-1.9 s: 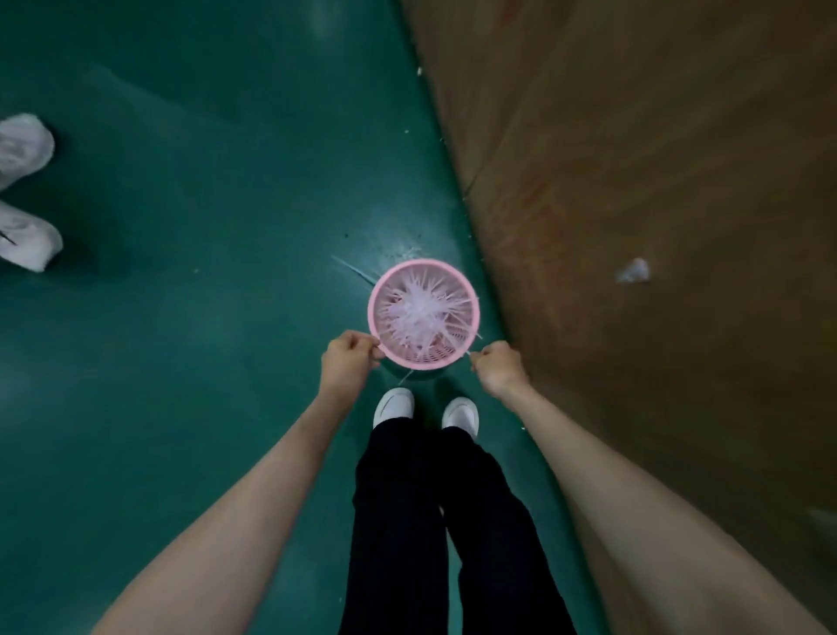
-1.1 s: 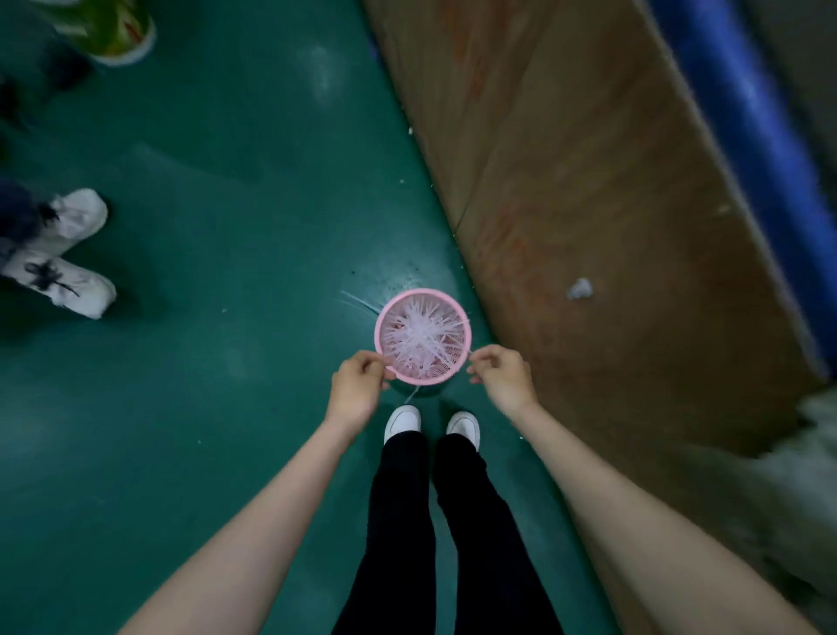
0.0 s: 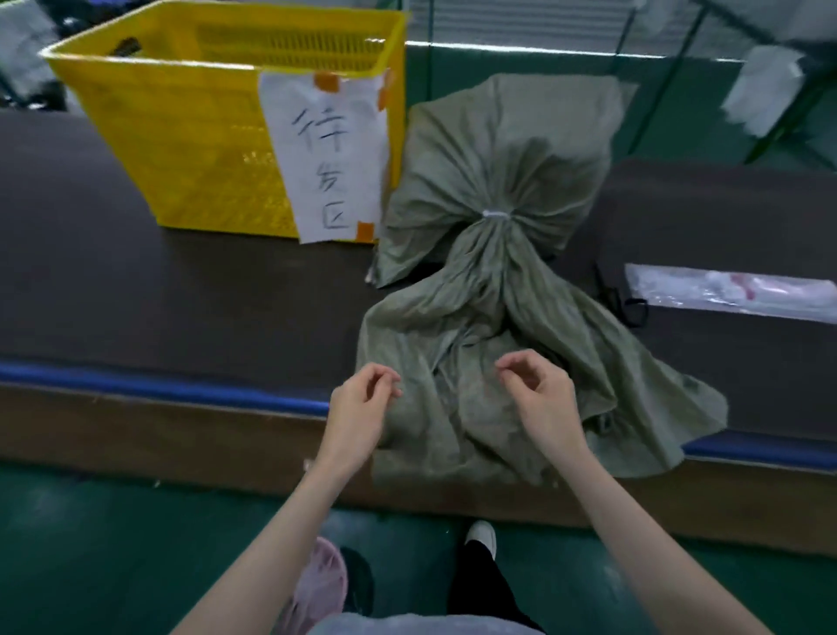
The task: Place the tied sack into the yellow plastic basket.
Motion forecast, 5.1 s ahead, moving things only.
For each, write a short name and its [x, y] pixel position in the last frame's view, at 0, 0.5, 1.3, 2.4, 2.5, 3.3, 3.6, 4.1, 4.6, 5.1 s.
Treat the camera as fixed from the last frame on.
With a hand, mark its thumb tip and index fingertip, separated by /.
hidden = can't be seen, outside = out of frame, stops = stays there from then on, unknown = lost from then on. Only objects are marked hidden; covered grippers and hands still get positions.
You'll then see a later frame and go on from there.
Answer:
tied gray-green woven sack: [500, 268] [500, 268] [484, 274] [482, 253] [477, 243] [444, 201] [451, 164] [470, 222] [494, 228] [496, 207]
left hand: [387, 375]/[402, 384] [462, 279]/[449, 259] [476, 322]/[433, 288] [491, 245]/[475, 208] [483, 236]/[468, 186] [476, 143]/[470, 101] [471, 22]/outside [453, 121]/[425, 65] [435, 188]/[404, 144] [451, 111]/[455, 90]
right hand: [503, 370]/[493, 369] [551, 305]/[578, 269] [520, 333]/[531, 323] [492, 289]/[506, 288] [503, 263]/[511, 262] [546, 166]/[543, 158] [580, 57]/[573, 39] [568, 79]/[557, 71] [590, 92]/[582, 90] [621, 104]/[614, 104]

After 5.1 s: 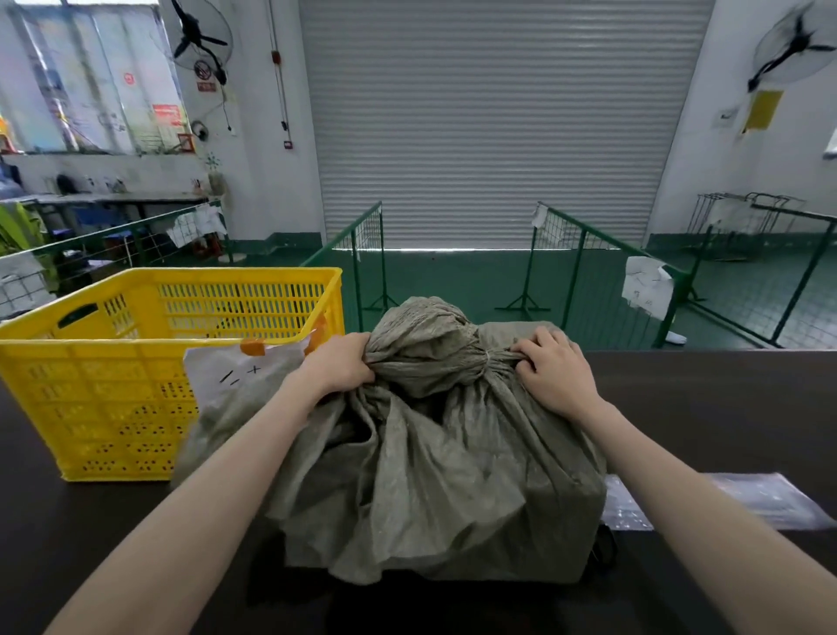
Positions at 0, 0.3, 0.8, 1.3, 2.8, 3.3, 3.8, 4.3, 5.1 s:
tied gray-green woven sack: [432, 439] [445, 436] [456, 446] [458, 404] [126, 232] [176, 281] [185, 325] [170, 317] [176, 303]
left hand: [368, 374]/[373, 352] [420, 390]/[420, 346] [437, 406]/[422, 373] [435, 336]/[434, 324] [53, 166]/[60, 163] [133, 230]/[140, 205] [167, 330]/[164, 296] [118, 333]/[96, 303] [137, 322]/[141, 314]
right hand: [520, 359]/[516, 354] [497, 374]/[512, 360] [493, 397]/[504, 356] [541, 360]/[543, 337] [215, 220]/[208, 191] [221, 264]/[232, 230] [243, 319]/[236, 288] [254, 341]/[274, 329] [247, 315]/[242, 321]

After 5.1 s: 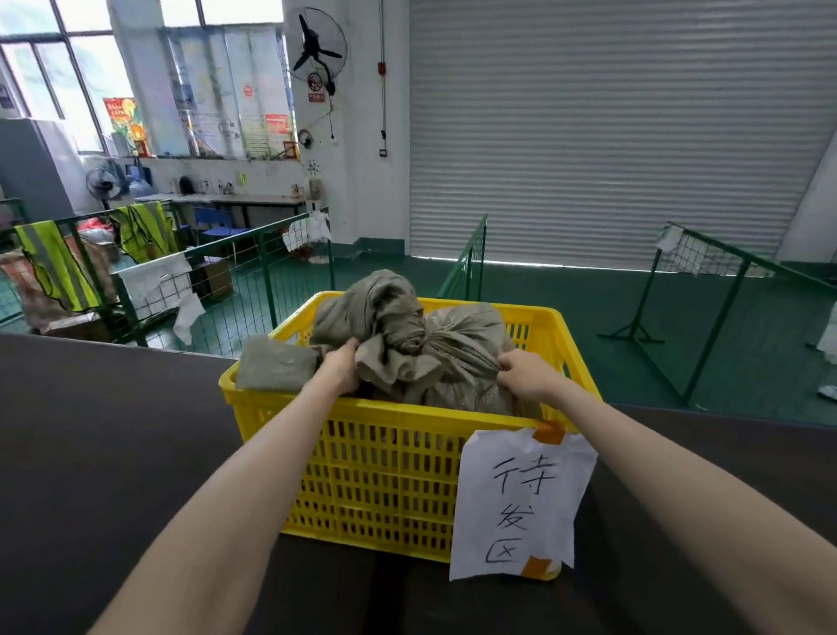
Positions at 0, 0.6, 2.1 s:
left hand: [366, 365]/[363, 353] [346, 352]/[325, 315] [429, 392]/[408, 386]
right hand: [500, 374]/[503, 384] [421, 369]/[403, 353] [557, 427]/[552, 432]

